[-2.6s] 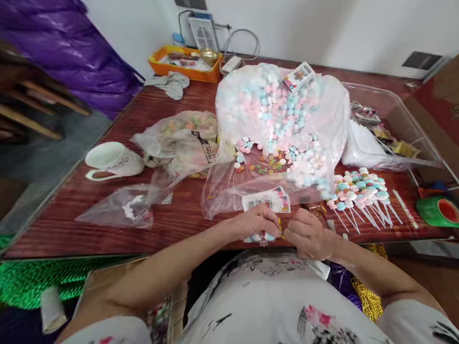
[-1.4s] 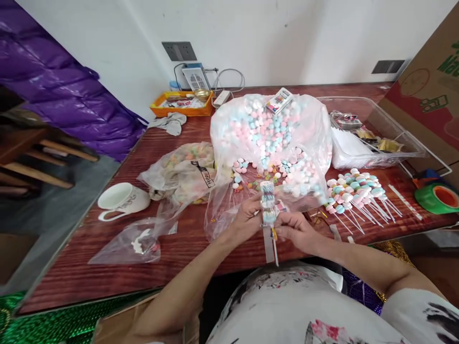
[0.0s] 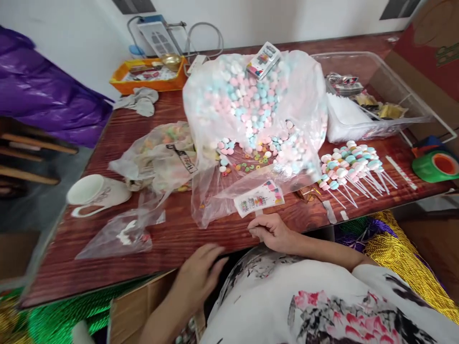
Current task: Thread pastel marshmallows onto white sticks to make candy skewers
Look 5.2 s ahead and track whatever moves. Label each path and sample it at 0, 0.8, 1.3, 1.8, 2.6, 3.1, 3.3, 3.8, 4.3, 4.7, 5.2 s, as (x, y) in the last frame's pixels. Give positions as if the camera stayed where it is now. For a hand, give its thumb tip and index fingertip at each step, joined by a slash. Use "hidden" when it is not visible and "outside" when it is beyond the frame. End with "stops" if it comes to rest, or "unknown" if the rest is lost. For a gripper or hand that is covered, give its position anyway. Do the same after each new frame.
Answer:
pastel marshmallow skewer: hidden hidden hidden hidden (295, 194) (300, 202) (305, 196) (299, 198) (289, 209) (285, 212) (279, 216)
clear printed candy wrapper: (258, 199) (258, 199) (258, 199) (258, 199) (249, 198) (257, 210) (255, 206) (258, 214) (263, 221) stops
left hand: (222, 259)/(226, 252) (268, 206)/(268, 200) (274, 202)/(282, 202) (275, 207)/(276, 204) (263, 206)/(262, 207) (271, 216)/(265, 222) (270, 215)/(260, 220) (267, 219)/(260, 225) (268, 223)/(265, 230) (276, 221)/(278, 210) (287, 228)/(279, 221)
right hand: (253, 230)/(249, 237) (355, 179)/(356, 184) unknown

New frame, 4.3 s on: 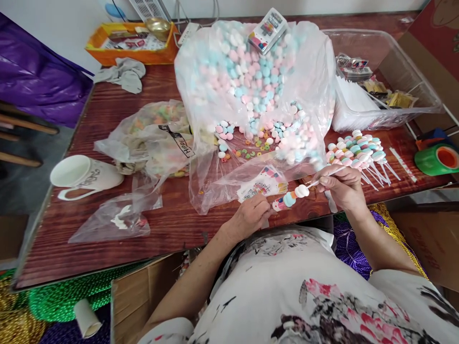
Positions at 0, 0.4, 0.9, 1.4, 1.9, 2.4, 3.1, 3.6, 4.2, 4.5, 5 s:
pastel marshmallow skewer: (294, 196) (288, 199) (283, 203) (275, 204) (268, 214) (265, 195) (263, 215) (249, 233) (243, 232) (251, 225) (263, 215)
clear printed candy wrapper: (274, 206) (272, 204) (273, 206) (273, 206) (267, 218) (266, 193) (262, 217) (249, 234) (241, 234) (249, 228) (260, 218)
left hand: (270, 210)/(267, 217) (278, 209)/(280, 197) (290, 215)/(281, 208) (298, 224)/(291, 214) (272, 203)/(274, 202) (262, 191)/(266, 188) (271, 196)/(270, 206) (268, 221)/(264, 232) (262, 222)/(254, 233) (270, 220)/(270, 222) (271, 205)/(272, 206)
right hand: (320, 181)/(319, 182) (317, 187)/(315, 187) (304, 193)/(302, 196) (279, 199)/(284, 203) (272, 197)/(276, 201) (271, 193)/(268, 195) (272, 187)/(271, 191) (270, 208)/(270, 215) (268, 223)/(260, 226) (275, 216)/(275, 220) (321, 196)/(316, 199)

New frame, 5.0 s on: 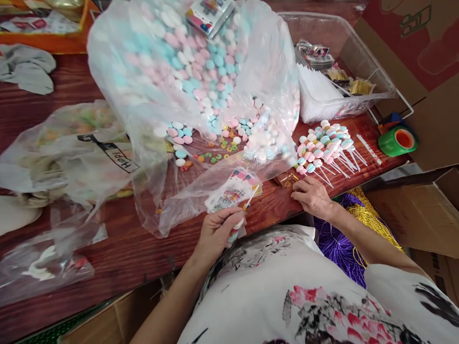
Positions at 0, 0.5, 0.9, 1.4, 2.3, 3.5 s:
pastel marshmallow skewer: (235, 227) (232, 232) (235, 230) (236, 230) (234, 225) (235, 246)
gold twist tie: hidden hidden hidden hidden (232, 212) (242, 253)
left hand: (243, 215)/(245, 215) (236, 216)/(239, 214) (238, 215)/(242, 214) (239, 222)/(243, 221) (238, 218)/(242, 225) unknown
right hand: (297, 194)/(294, 197) (297, 191)/(294, 192) (285, 203)/(289, 190) (293, 191)/(293, 194) (246, 218)/(243, 206) (249, 247)/(252, 252)

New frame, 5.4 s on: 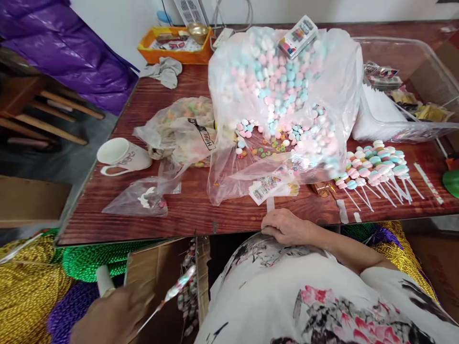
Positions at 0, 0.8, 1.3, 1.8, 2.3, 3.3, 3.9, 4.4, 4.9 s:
pastel marshmallow skewer: hidden hidden hidden (409, 152) (341, 210) (328, 200) (306, 190) (304, 193) (302, 195)
clear printed candy wrapper: (273, 186) (273, 186) (273, 186) (273, 186) (275, 181) (274, 181) (275, 185) (278, 193) (283, 196)
right hand: (262, 231)/(264, 236) (401, 174)/(394, 171) (396, 178)/(397, 181) (424, 172)/(424, 170) (379, 212)/(389, 201) (343, 202)/(337, 204) (342, 191)/(334, 192) unknown

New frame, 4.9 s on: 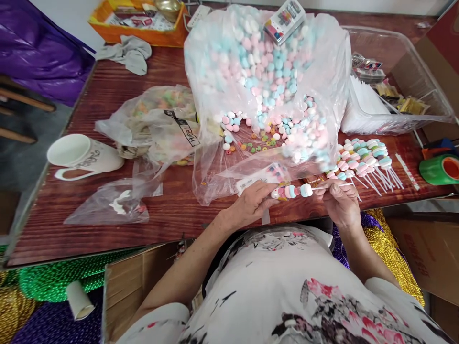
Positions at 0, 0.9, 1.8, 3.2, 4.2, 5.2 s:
pastel marshmallow skewer: (296, 191) (286, 201) (281, 199) (272, 209) (266, 196) (255, 190)
clear printed candy wrapper: (276, 193) (277, 205) (274, 203) (268, 213) (264, 196) (252, 187)
left hand: (275, 202)/(279, 188) (293, 211)/(283, 205) (286, 211)/(281, 196) (281, 236)/(277, 222) (279, 209)/(280, 191) (251, 180)/(260, 177)
right hand: (331, 187)/(324, 188) (306, 196)/(301, 202) (292, 182)/(300, 195) (286, 195)/(283, 200) (272, 181)/(275, 188) (259, 187)/(259, 188)

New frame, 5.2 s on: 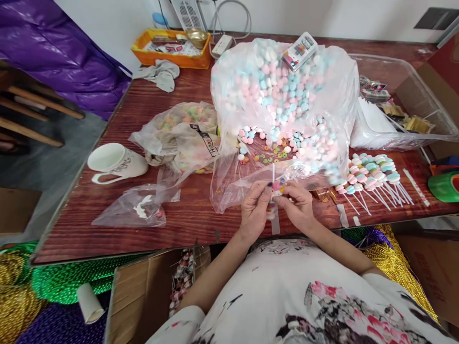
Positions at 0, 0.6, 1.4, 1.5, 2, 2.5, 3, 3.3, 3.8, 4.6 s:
pastel marshmallow skewer: (273, 199) (281, 210) (275, 236) (274, 236) (271, 234) (282, 211) (279, 217) (295, 210) (287, 209) (283, 212)
clear printed candy wrapper: (275, 196) (281, 214) (273, 238) (273, 238) (269, 236) (280, 213) (277, 220) (293, 213) (288, 215) (280, 218)
gold twist tie: hidden hidden hidden hidden hidden hidden (336, 194) (306, 207) (290, 208) (283, 203)
left hand: (270, 190)/(276, 186) (284, 199)/(289, 191) (294, 220)/(287, 231) (290, 217)/(286, 225) (289, 222)/(280, 232) (289, 212)/(288, 217) (288, 208)/(285, 208) (298, 209)/(298, 212) (292, 210)/(295, 213) (287, 211)/(287, 218)
right hand: (277, 197)/(277, 197) (287, 191)/(285, 196) (293, 210)/(288, 216) (293, 208)/(291, 212) (294, 221)/(288, 220) (329, 199)/(324, 199) (337, 198)/(333, 201) (313, 210)/(307, 208) (301, 214)/(293, 211) (298, 217)/(297, 208)

